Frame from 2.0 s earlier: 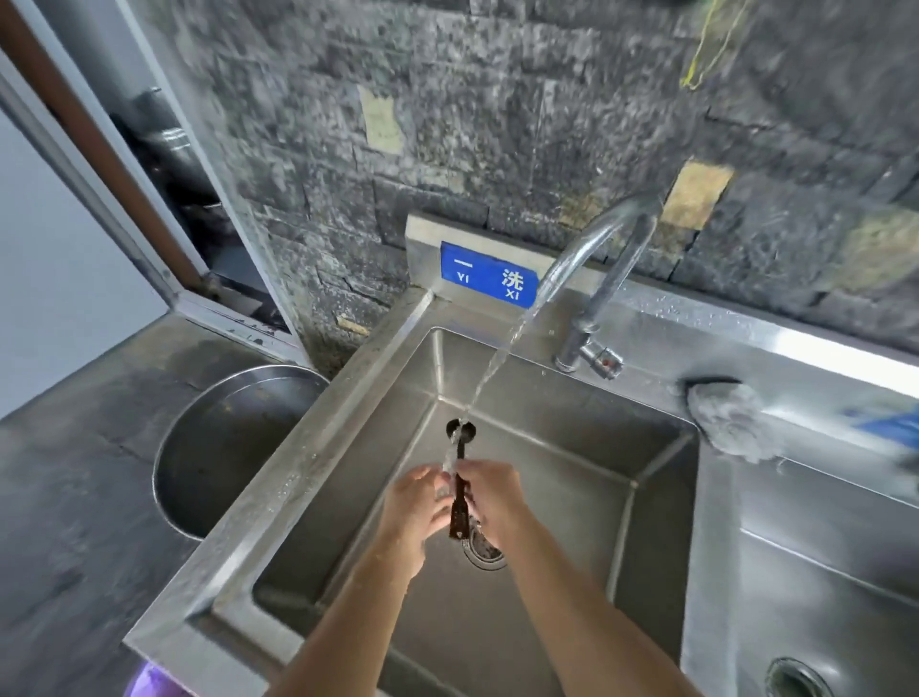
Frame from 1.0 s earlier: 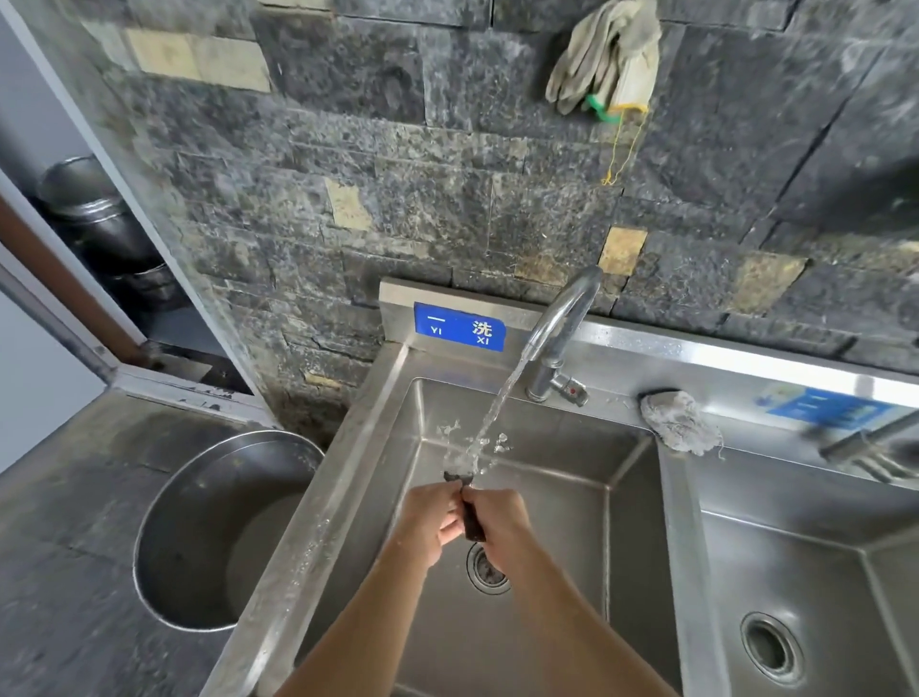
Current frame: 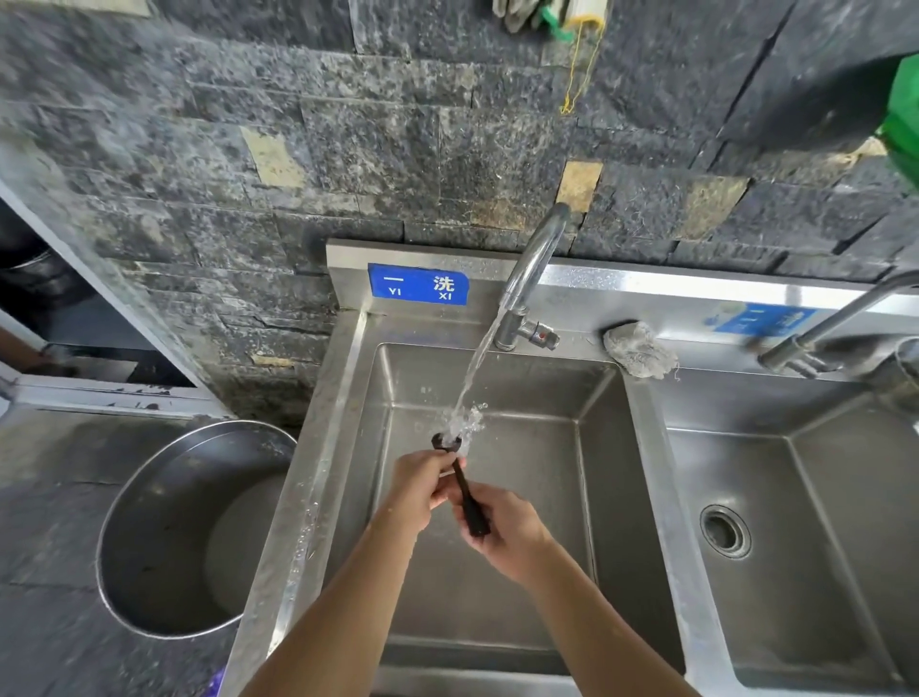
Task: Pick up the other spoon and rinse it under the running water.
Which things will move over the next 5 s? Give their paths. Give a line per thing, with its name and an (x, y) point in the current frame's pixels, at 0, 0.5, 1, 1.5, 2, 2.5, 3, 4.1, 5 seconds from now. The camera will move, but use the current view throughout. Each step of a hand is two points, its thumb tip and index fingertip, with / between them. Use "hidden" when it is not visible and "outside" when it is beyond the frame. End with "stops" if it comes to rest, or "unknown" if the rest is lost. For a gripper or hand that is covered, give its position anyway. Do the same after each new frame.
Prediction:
dark brown long-handled spoon: (461, 483) (454, 486) (452, 392) (458, 352) (459, 465) (473, 501) (464, 497) (450, 342) (462, 473)
left hand: (456, 460)/(460, 457) (467, 464)/(467, 458) (464, 374)/(461, 368) (462, 327)/(462, 320) (466, 451)/(463, 442) (469, 481)/(470, 474) (459, 482)/(459, 474) (450, 319)/(445, 305) (461, 463)/(459, 451)
right hand: (465, 492)/(442, 496) (451, 524)/(450, 530) (461, 459)/(453, 460) (461, 412)/(457, 413) (462, 518)/(462, 524) (492, 559)/(476, 566) (481, 542)/(460, 546) (463, 386)/(448, 389) (481, 516)/(465, 516)

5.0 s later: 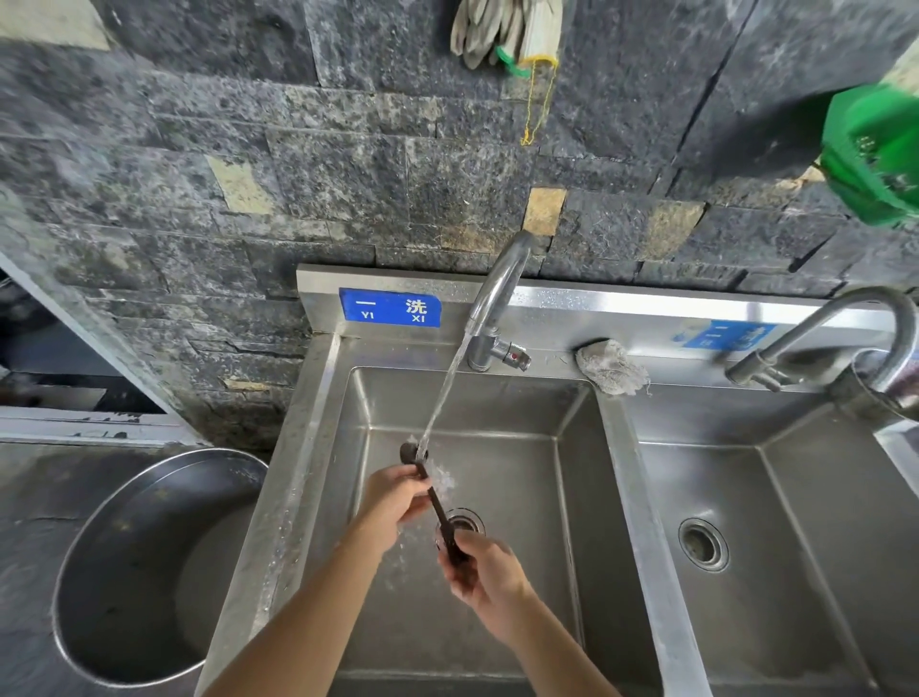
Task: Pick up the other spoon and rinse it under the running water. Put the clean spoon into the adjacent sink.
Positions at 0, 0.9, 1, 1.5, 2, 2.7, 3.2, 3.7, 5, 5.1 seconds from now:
dark brown long-handled spoon: (434, 500) (435, 517) (435, 517) (424, 472) (408, 405) (577, 448) (672, 459) (667, 488) (661, 484) (658, 482)
left hand: (434, 489)/(431, 476) (447, 499)/(428, 488) (447, 497)/(428, 485) (421, 459)/(419, 447) (408, 388)/(404, 375) (613, 434)/(611, 426) (727, 450)/(726, 446) (696, 471)/(703, 464) (687, 463)/(695, 466) (694, 452)/(700, 451)
right hand: (453, 545)/(437, 545) (450, 557)/(428, 576) (449, 557)/(428, 571) (454, 518)/(430, 520) (445, 435)/(440, 446) (656, 485)/(643, 476) (732, 471)/(728, 476) (706, 482)/(701, 485) (685, 445)/(679, 453) (691, 434)/(688, 450)

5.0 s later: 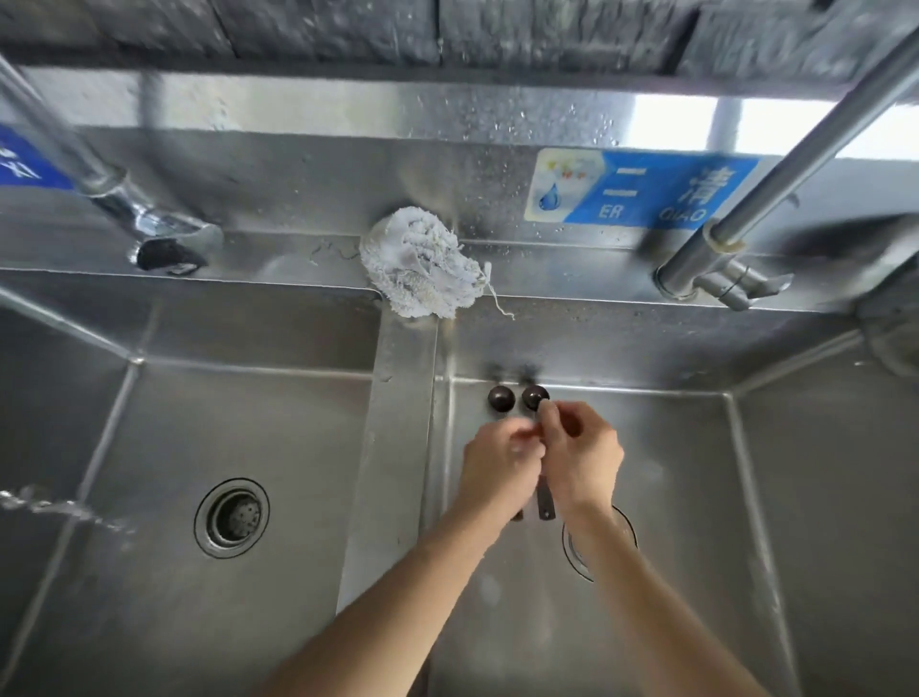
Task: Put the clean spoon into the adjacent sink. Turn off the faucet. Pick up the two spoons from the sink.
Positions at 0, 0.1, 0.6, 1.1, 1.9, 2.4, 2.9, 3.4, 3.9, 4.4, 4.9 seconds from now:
dark brown long-handled spoon: (541, 453) (537, 449) (537, 449) (537, 449) (537, 449) (537, 449) (537, 449) (540, 451) (565, 416) (548, 393) (548, 270)
dark brown long-handled spoon: (508, 453) (508, 453) (508, 453) (508, 453) (508, 453) (508, 453) (508, 453) (506, 444) (519, 411) (482, 375) (393, 283)
left hand: (534, 443)/(550, 448) (524, 433)/(537, 430) (27, 308)/(38, 296) (82, 249)/(60, 152) (229, 360)/(252, 358) (529, 364)/(544, 368) (515, 438)/(501, 445) (505, 448)/(501, 449) (505, 442)/(517, 419) (496, 377)/(486, 369) (436, 289)/(414, 250)
right hand: (551, 405)/(539, 418) (540, 393)/(529, 424) (226, 330)/(231, 288) (50, 322)/(119, 232) (400, 378)/(376, 352) (581, 432)/(572, 414) (553, 453)/(556, 443) (535, 445)/(538, 444) (580, 441)/(571, 443) (540, 365)/(533, 367) (542, 250)/(516, 282)

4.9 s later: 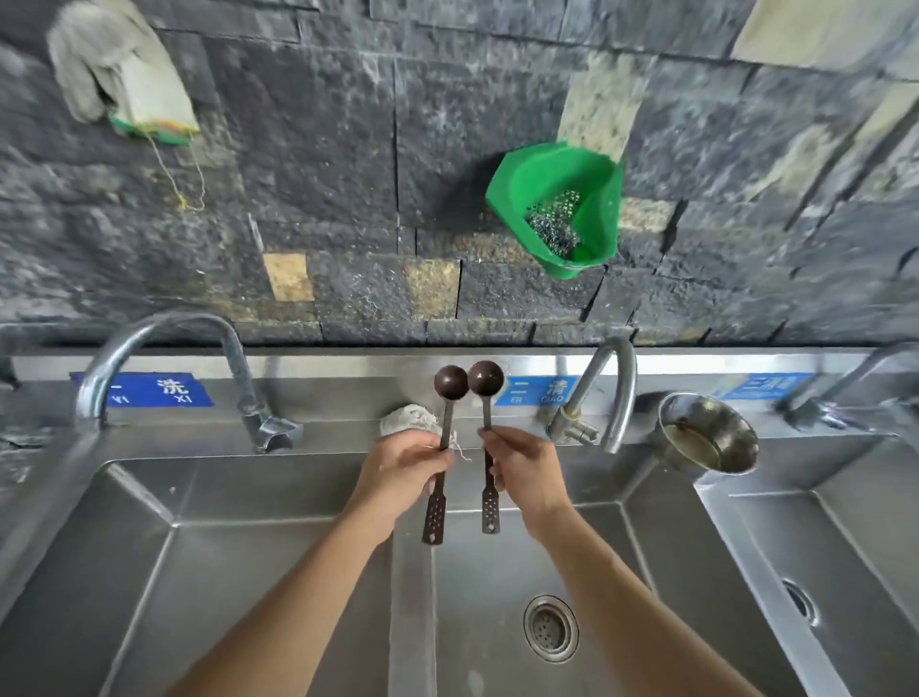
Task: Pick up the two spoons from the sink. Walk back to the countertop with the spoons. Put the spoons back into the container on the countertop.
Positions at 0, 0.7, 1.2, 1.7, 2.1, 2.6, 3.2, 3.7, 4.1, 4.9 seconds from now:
dark brown long-handled spoon: (488, 447) (611, 586) outside hidden hidden hidden hidden hidden hidden hidden
dark brown long-handled spoon: (442, 454) (541, 539) outside hidden hidden hidden hidden hidden hidden hidden
left hand: (455, 455)/(446, 442) (553, 530)/(557, 512) outside unknown
right hand: (486, 439)/(479, 450) (614, 564)/(598, 557) outside unknown

